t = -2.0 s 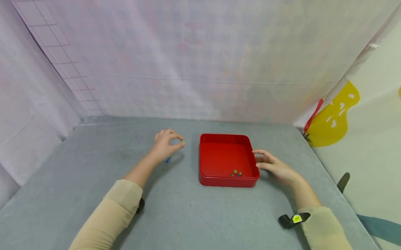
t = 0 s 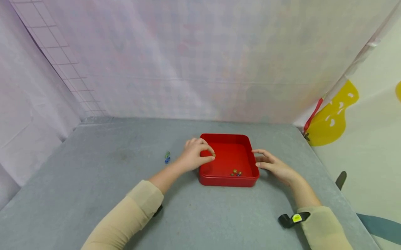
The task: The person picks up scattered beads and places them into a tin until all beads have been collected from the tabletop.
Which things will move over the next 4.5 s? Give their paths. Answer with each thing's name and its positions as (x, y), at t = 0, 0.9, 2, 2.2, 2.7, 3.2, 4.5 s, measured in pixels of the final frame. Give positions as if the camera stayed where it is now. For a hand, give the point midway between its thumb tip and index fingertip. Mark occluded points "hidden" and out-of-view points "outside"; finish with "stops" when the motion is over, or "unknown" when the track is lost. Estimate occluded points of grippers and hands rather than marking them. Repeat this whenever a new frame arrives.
yellow-green glass bead: (214, 156) (216, 161) (233, 172) stops
left hand: (219, 156) (220, 161) (217, 155) (215, 153) (213, 152) (208, 152) (188, 152)

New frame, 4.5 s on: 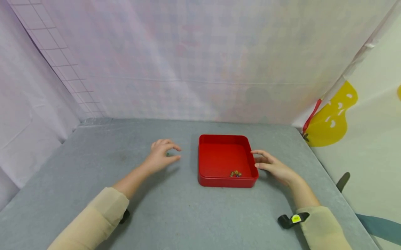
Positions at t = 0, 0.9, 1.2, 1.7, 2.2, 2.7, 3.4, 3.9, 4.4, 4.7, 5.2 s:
blue glass bead: (166, 162) (166, 162) (166, 162) (167, 161) (167, 162) (168, 162) (169, 161) (168, 157) (167, 153) (170, 152) (177, 150)
left hand: (187, 153) (172, 152) (172, 155) (174, 160) (173, 161) (174, 162) (175, 162) (174, 158) (174, 155) (177, 153) (184, 151)

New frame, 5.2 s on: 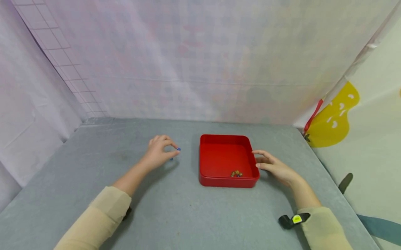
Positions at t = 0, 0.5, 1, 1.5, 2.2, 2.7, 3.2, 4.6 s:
blue glass bead: (179, 149) (186, 149) (195, 150) (201, 151) (209, 153) (212, 156) (211, 157) (234, 169)
left hand: (185, 150) (193, 150) (201, 151) (208, 152) (215, 153) (217, 156) (217, 157) (215, 155)

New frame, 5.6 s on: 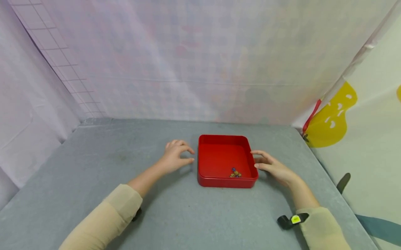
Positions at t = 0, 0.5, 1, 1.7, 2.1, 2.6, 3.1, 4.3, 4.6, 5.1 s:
left hand: (200, 156) (193, 156) (185, 155) (177, 153) (175, 154) (172, 157) (173, 158) (171, 154) (171, 153) (174, 151)

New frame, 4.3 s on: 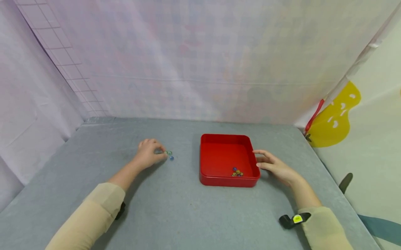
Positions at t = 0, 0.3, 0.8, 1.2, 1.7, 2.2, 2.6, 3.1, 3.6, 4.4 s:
green glass bead: (167, 153) (166, 151) (169, 150) (173, 148) (177, 148) (184, 148) (192, 149) (202, 151) (208, 153) (210, 157)
left hand: (173, 153) (173, 152) (176, 150) (180, 149) (184, 148) (191, 149) (199, 150) (208, 152) (214, 154) (216, 158)

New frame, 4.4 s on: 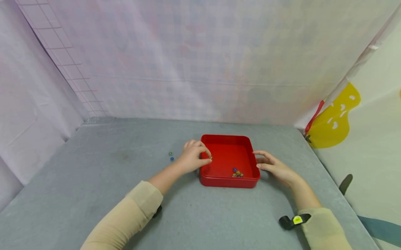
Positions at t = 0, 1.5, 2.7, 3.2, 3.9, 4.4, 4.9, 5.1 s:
green glass bead: (211, 158) (234, 172) stops
left hand: (217, 159) (207, 152) (189, 153) (183, 151) (177, 151) stops

